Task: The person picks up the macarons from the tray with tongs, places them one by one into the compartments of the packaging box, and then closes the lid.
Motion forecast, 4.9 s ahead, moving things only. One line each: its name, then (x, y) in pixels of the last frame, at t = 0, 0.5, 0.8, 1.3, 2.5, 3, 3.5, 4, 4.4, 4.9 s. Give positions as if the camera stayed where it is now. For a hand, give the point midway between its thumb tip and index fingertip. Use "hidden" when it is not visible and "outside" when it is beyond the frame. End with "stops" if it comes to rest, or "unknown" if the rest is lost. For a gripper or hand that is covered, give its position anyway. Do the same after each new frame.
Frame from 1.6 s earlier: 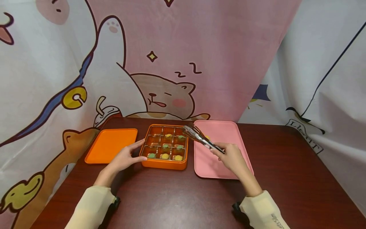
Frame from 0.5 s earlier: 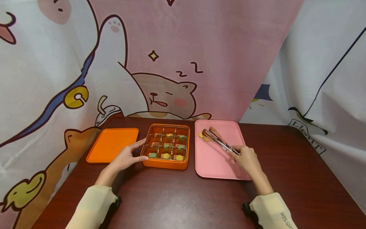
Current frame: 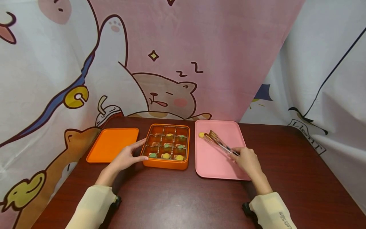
metal tongs: (222, 144) (222, 144) (220, 142) (214, 141) (177, 141) (170, 144) (171, 143) (174, 141) (181, 139) (194, 136)
yellow macaron: (208, 138) (209, 137) (208, 134) (202, 133) (164, 135) (157, 138) (156, 143) stops
right hand: (235, 152) (235, 151) (234, 151) (228, 151) (191, 151) (184, 152) (184, 151) (188, 149) (194, 148) (204, 144)

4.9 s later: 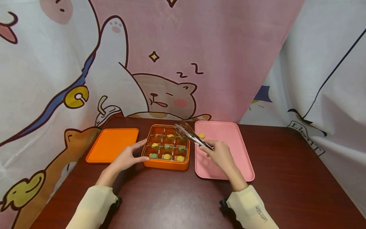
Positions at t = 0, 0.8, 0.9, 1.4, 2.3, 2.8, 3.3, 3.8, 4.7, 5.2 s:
metal tongs: (193, 136) (210, 135) (210, 135) (212, 138) (215, 142) (213, 140) (209, 137) (196, 133) (173, 134) (173, 135)
yellow macaron: (202, 135) (202, 135) (202, 135) (202, 135) (204, 135) (203, 133) (197, 128) (182, 125) (161, 128) (155, 143)
right hand: (204, 145) (219, 142) (221, 143) (223, 145) (225, 151) (225, 150) (219, 146) (206, 143) (184, 142) (183, 142)

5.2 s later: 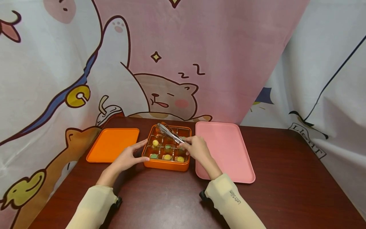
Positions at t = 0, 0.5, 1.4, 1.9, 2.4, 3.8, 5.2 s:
metal tongs: (174, 135) (169, 140) (161, 140) (162, 138) (160, 139) (158, 139) (156, 138)
right hand: (184, 142) (184, 145) (170, 131) (176, 133) (172, 132) (169, 131) (168, 132)

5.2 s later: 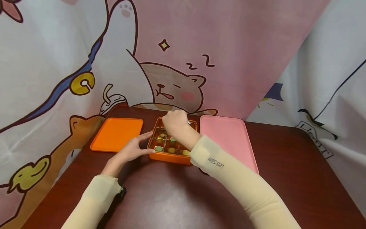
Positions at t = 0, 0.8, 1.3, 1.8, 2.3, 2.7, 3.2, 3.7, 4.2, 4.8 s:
metal tongs: (163, 131) (176, 116) (201, 112) (236, 123) (249, 137) (251, 142) (261, 149) stops
orange box lid: (117, 135) (117, 135) (117, 135) (117, 135) (117, 135) (117, 135) (117, 135) (118, 136) (116, 137) (140, 122)
yellow macaron: (162, 135) (165, 128) stops
right hand: (174, 126) (188, 124) (215, 118) (249, 132) (262, 145) (265, 150) (225, 132) (137, 153) (135, 151) (163, 134)

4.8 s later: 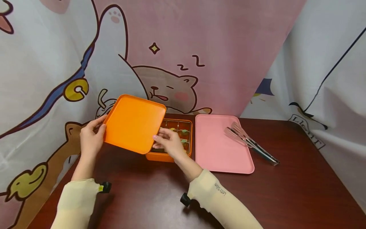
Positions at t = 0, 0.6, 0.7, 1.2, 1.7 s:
orange box lid: (134, 124) (169, 115) (168, 117) (167, 122) (169, 135)
left hand: (108, 119) (147, 117) (149, 116) (147, 116) (153, 133)
right hand: (157, 134) (197, 123) (199, 121) (196, 120) (192, 130)

